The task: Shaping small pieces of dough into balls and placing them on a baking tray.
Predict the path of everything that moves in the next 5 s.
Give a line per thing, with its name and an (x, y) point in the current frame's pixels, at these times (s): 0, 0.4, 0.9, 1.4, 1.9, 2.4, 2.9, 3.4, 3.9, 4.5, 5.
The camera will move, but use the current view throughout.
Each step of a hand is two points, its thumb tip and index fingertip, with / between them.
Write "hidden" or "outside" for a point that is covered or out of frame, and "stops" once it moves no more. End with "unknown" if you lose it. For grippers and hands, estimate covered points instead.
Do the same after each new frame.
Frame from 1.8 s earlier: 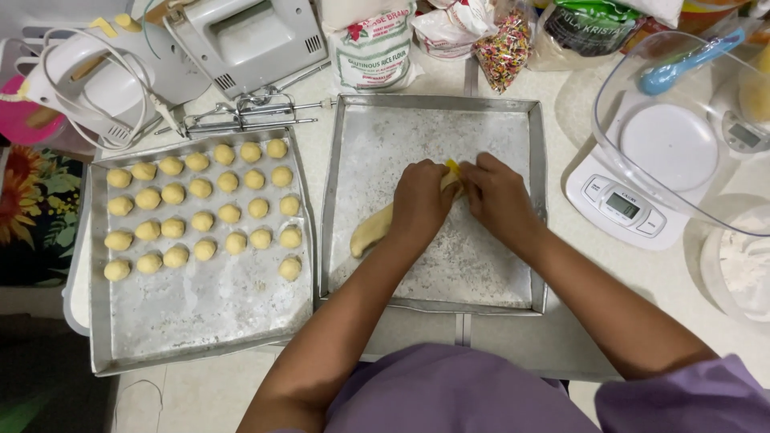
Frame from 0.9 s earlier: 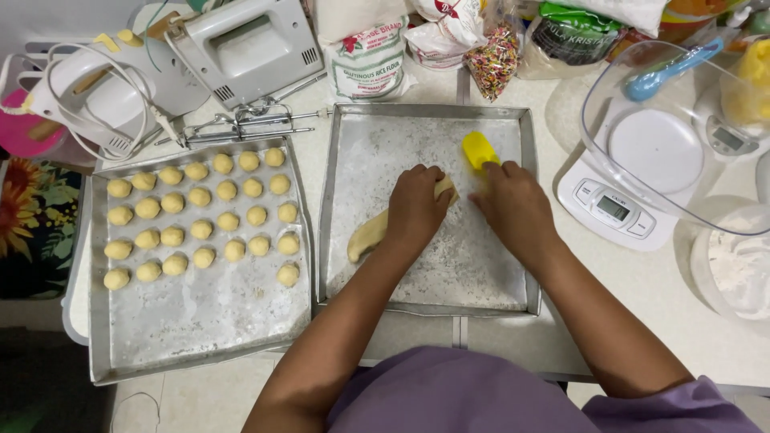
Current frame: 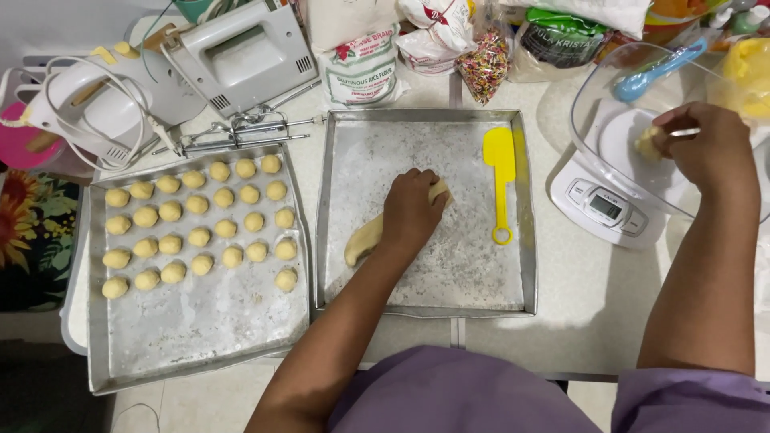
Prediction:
yellow plastic spatula: (500, 174) (500, 174) (500, 174) (500, 174) (500, 174) (500, 174) (500, 174) (500, 174) (500, 174) (497, 155) (475, 174)
long log of dough: (381, 227) (378, 227) (371, 229) (369, 231) (369, 231) (369, 227) (362, 232) stops
small piece of dough: (650, 144) (648, 146) (648, 146) (648, 146) (648, 146) (648, 146) (648, 146) (647, 151) (556, 144) (453, 204) (450, 193)
left hand: (443, 194)/(438, 185) (446, 208)/(436, 189) (440, 205)/(437, 180) (441, 201)/(438, 179) (446, 206)/(433, 170) (429, 180)/(420, 164) (425, 186)/(436, 181) (425, 197)/(448, 192) (450, 194)/(449, 168) (454, 212)/(449, 195) (447, 199)/(442, 193)
right hand: (659, 143)/(657, 127) (497, 157)/(491, 138) (466, 170)/(457, 162) (466, 170)/(457, 163) (466, 169)/(457, 165) (465, 169)/(457, 165) (477, 158)/(467, 153) (646, 130)/(674, 125) (557, 159)/(556, 129) (490, 193)/(503, 171) (488, 205)/(482, 190)

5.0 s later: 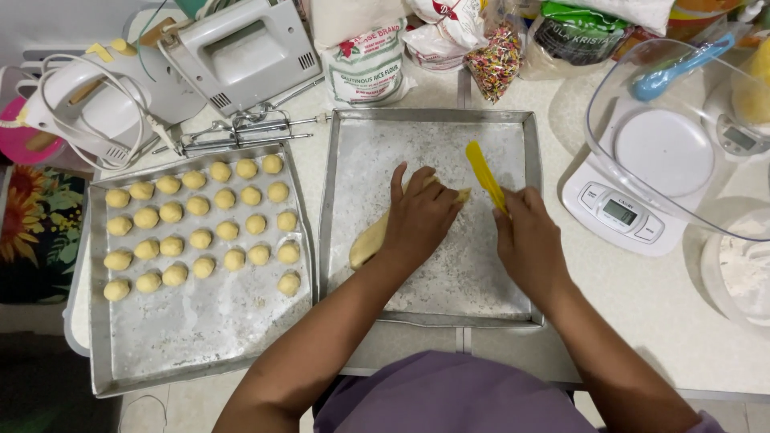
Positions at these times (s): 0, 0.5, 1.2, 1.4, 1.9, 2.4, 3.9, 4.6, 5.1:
yellow plastic spatula: (487, 178) (467, 203) (464, 189) (463, 184) (476, 191) stops
small piece of dough: (461, 196) (453, 195) (441, 192) (450, 190) (639, 112) hidden hidden (622, 102) (459, 174)
tiny scrap of dough: hidden hidden (464, 175) (479, 160) (479, 160) (479, 160) (479, 160) (479, 160) hidden
left hand: (458, 203)/(452, 197) (457, 204)/(452, 199) (450, 196)/(445, 186) (460, 196)/(456, 183) (434, 187)/(430, 155) (435, 190)/(427, 157) (435, 196)/(439, 169) (438, 179)/(441, 167) (451, 184)/(450, 161)
right hand: (501, 211)/(495, 195) (490, 230)/(481, 225) (486, 220)/(476, 209) (490, 194)/(502, 163) (643, 118)/(665, 100) (659, 106)/(661, 93) (673, 111)/(678, 80) (615, 101)/(624, 89) (452, 177)/(452, 163)

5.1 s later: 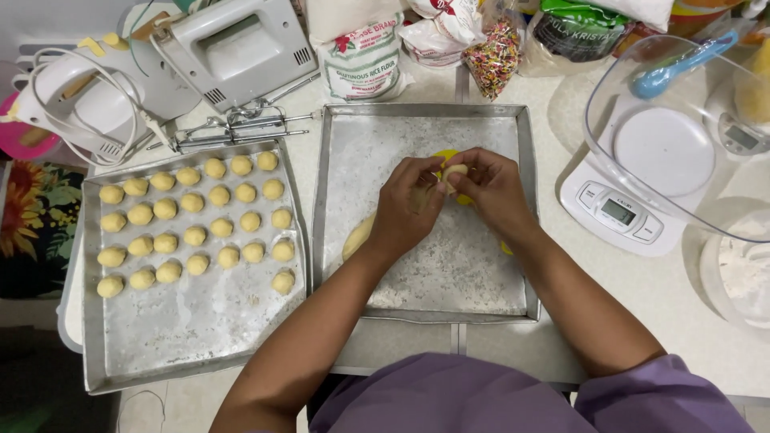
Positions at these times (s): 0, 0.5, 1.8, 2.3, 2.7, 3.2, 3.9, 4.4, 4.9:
small piece of dough: (454, 174) (441, 170) (442, 176) (440, 174) (434, 167) (445, 176) (442, 179) (438, 172) (439, 171)
left hand: (444, 184)/(444, 161) (440, 174)/(427, 150) (443, 182)/(439, 160) (442, 181)/(435, 167) (437, 169)/(432, 156) (441, 178)/(442, 165) (442, 185)/(438, 167) (434, 176)/(434, 164) (434, 173)/(430, 169)
right hand: (446, 176)/(447, 163) (430, 189)/(430, 150) (446, 163)/(449, 162) (448, 174)/(441, 169) (443, 172)/(435, 156) (455, 169)/(459, 163) (441, 182)/(435, 166) (447, 166)/(437, 155) (453, 164)/(448, 154)

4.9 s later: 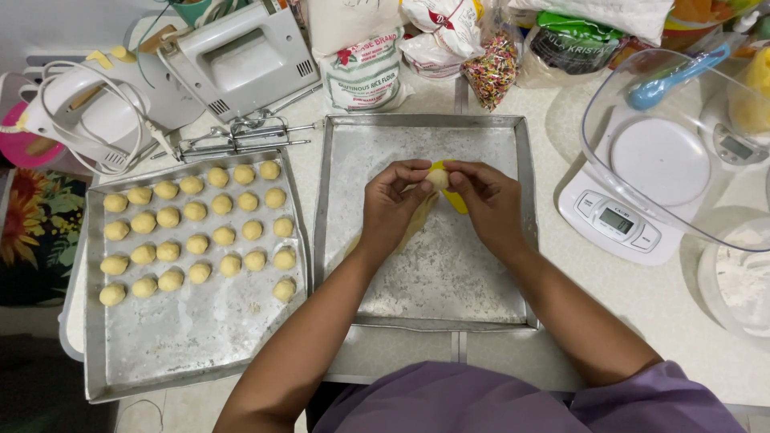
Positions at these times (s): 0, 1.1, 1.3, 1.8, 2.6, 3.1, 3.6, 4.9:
yellow plastic spatula: (456, 200) (456, 200) (456, 200) (456, 200) (456, 200) (456, 200) (456, 200) (463, 214)
small piece of dough: (438, 179) (439, 182) (438, 188) (438, 190) (433, 181) (433, 180) (430, 180) (247, 297)
left hand: (433, 182)/(429, 177) (437, 185)/(435, 174) (433, 181)/(434, 174) (435, 185)/(437, 178) (438, 184)/(432, 167) (438, 183)/(427, 161) (445, 190)/(435, 162) (262, 292)/(238, 269)
right hand: (452, 173)/(447, 163) (440, 181)/(437, 167) (438, 180)/(433, 168) (443, 180)/(437, 175) (439, 188)/(433, 171) (435, 192)/(436, 168) (431, 192)/(432, 163) (478, 194)/(472, 175)

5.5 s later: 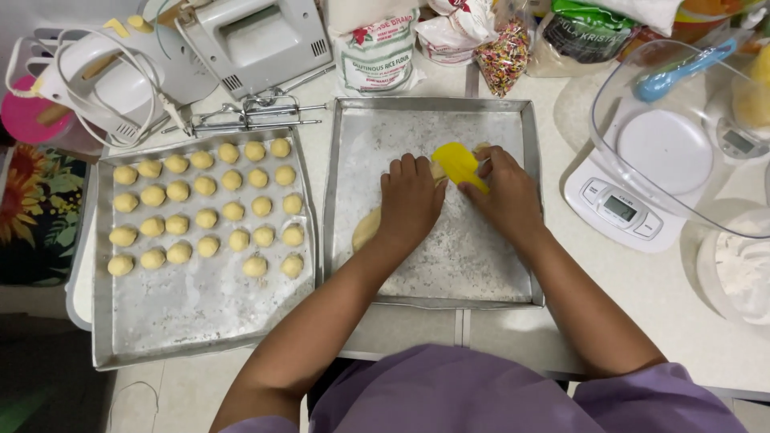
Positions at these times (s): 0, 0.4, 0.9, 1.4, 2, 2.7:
yellow plastic spatula: (464, 171) (472, 163) (466, 182) (457, 185) (435, 162) (458, 198)
left hand: (446, 182)/(424, 169) (459, 190)/(450, 170) (450, 192)/(451, 183) (449, 195)/(446, 187) (447, 191)/(442, 187) (442, 188)/(438, 184)
right hand: (465, 188)/(479, 159) (473, 175)/(476, 155) (474, 189)/(472, 181) (470, 190)/(466, 189) (451, 179)/(445, 176) (471, 214)/(468, 209)

